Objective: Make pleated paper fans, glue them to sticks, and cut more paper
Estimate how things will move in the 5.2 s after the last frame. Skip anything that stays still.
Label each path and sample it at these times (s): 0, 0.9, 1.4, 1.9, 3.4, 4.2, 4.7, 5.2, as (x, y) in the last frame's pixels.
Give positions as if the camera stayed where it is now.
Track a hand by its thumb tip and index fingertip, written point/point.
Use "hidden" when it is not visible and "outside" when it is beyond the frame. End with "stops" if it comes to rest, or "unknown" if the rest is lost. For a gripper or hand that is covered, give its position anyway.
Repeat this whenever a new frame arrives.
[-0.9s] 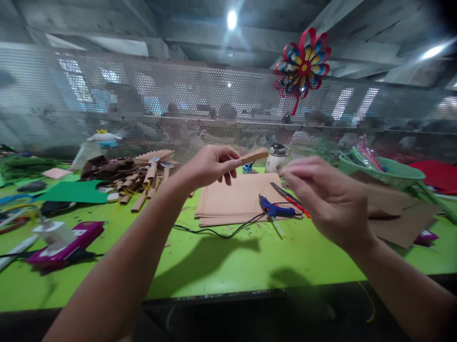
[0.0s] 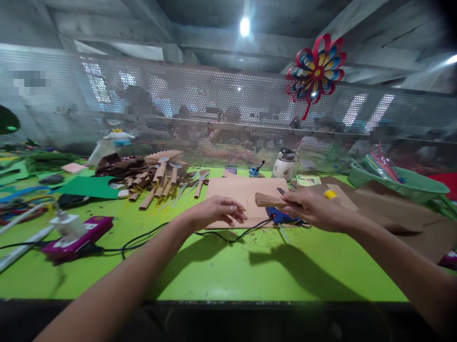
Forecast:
pleated brown paper: (274, 201) (280, 213) (279, 219) (279, 226) (271, 217) (261, 217) (261, 218) (263, 208)
thin yellow string: (248, 207) (250, 223) (246, 222) (238, 230) hidden hidden hidden (241, 218)
left hand: (240, 207)/(243, 211) (244, 218)/(240, 229) (239, 220)/(229, 233) (228, 228)/(215, 242) (253, 222)/(254, 220) (248, 228)/(249, 207) (249, 233)/(251, 209) (241, 210)/(239, 220)
right hand: (283, 208)/(291, 214) (291, 215)/(297, 223) (291, 220)/(294, 228) (290, 228)/(295, 238) (293, 227)/(287, 212) (279, 217)/(273, 220) (279, 221)/(273, 220) (276, 211)/(272, 212)

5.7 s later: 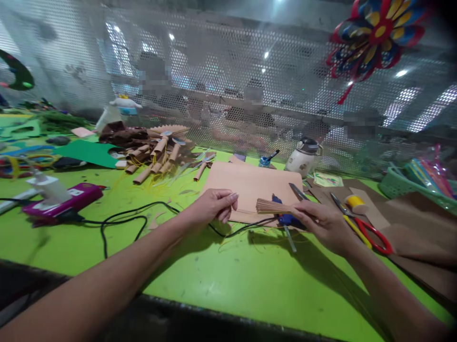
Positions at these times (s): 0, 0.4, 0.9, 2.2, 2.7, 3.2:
pleated brown paper: (277, 208) (286, 204) (296, 193) (302, 197) (298, 199) (272, 209)
thin yellow string: (244, 212) (241, 194) (259, 215) (183, 197) (156, 213) hidden
left hand: (242, 194)/(235, 209) (224, 174)/(220, 186) (251, 201)/(248, 216) unknown
right hand: (298, 215)/(289, 214) (307, 211)/(298, 210) (317, 204)/(310, 202) (320, 201)/(312, 202) (315, 204)/(308, 207) (289, 215)/(286, 221)

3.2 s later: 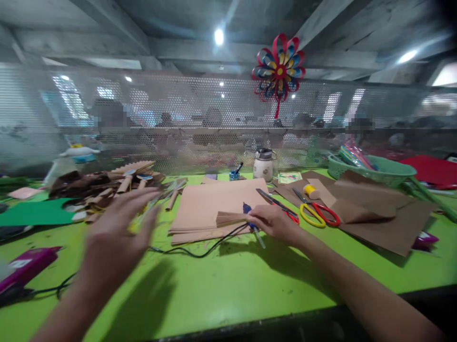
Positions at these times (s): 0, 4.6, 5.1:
pleated brown paper: (236, 219) hidden (226, 260)
dark brown paper sheets: (364, 209) (326, 184) (326, 188)
right hand: (248, 220)/(250, 225) (347, 182)/(345, 184) (349, 194)/(342, 195)

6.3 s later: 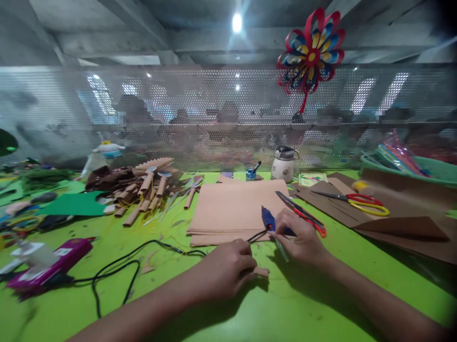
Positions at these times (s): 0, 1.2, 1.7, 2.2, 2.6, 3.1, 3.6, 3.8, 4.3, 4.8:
pleated brown paper: (253, 273) (259, 275) (257, 271) (253, 253) (239, 230) (251, 271) (255, 273) (256, 274) (260, 281) (255, 273)
blue hot glue gun: (271, 220) (271, 221) (267, 216) (270, 213) (271, 218) (275, 223) (275, 223) (271, 221) (172, 215) (149, 236)
left hand: (263, 277)/(256, 280) (259, 270)/(250, 272) (257, 268)/(252, 271) (249, 256)/(257, 253) (238, 232)/(244, 233) (258, 272)/(250, 279) (254, 282)/(256, 280) (256, 282)/(256, 281) (260, 292)/(261, 289) (248, 273)/(255, 276)
right hand: (274, 230)/(282, 238) (276, 235)/(280, 243) (275, 226)/(267, 222) (275, 224)/(267, 217) (278, 221)/(270, 218) (288, 205)/(286, 210) (287, 234)/(279, 223) (280, 231)/(274, 223) (187, 221)/(183, 215) (166, 228)/(167, 222)

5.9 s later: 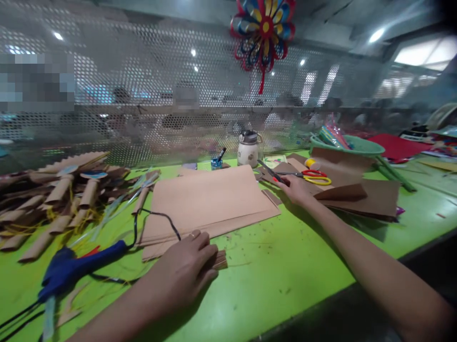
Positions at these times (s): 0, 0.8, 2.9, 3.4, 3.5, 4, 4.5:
pleated brown paper: (216, 260) (214, 260) (205, 263) (203, 265) (202, 266) (182, 264) (205, 261)
red and black utility knife: (276, 176) (273, 186) stops
stack of tan paper sheets: (204, 203) (197, 205) hidden (193, 205) (192, 206) (195, 207) (200, 203)
left hand: (219, 265)/(215, 267) (219, 261)/(215, 270) (209, 264)/(209, 271) (212, 263)/(209, 267) (212, 263)/(209, 269) (214, 260)/(211, 263) (213, 267)/(211, 260)
right hand: (277, 182)/(276, 181) (249, 183)/(251, 179) unknown

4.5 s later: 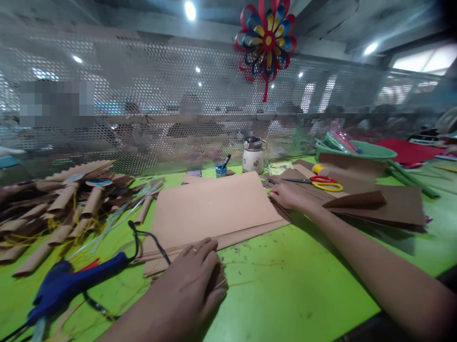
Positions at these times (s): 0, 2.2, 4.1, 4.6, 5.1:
pleated brown paper: (213, 277) (215, 276) (191, 293) stops
left hand: (222, 285)/(219, 277) (229, 282)/(229, 257) (166, 198)/(162, 202) (162, 199)/(160, 201) (161, 206)/(158, 210)

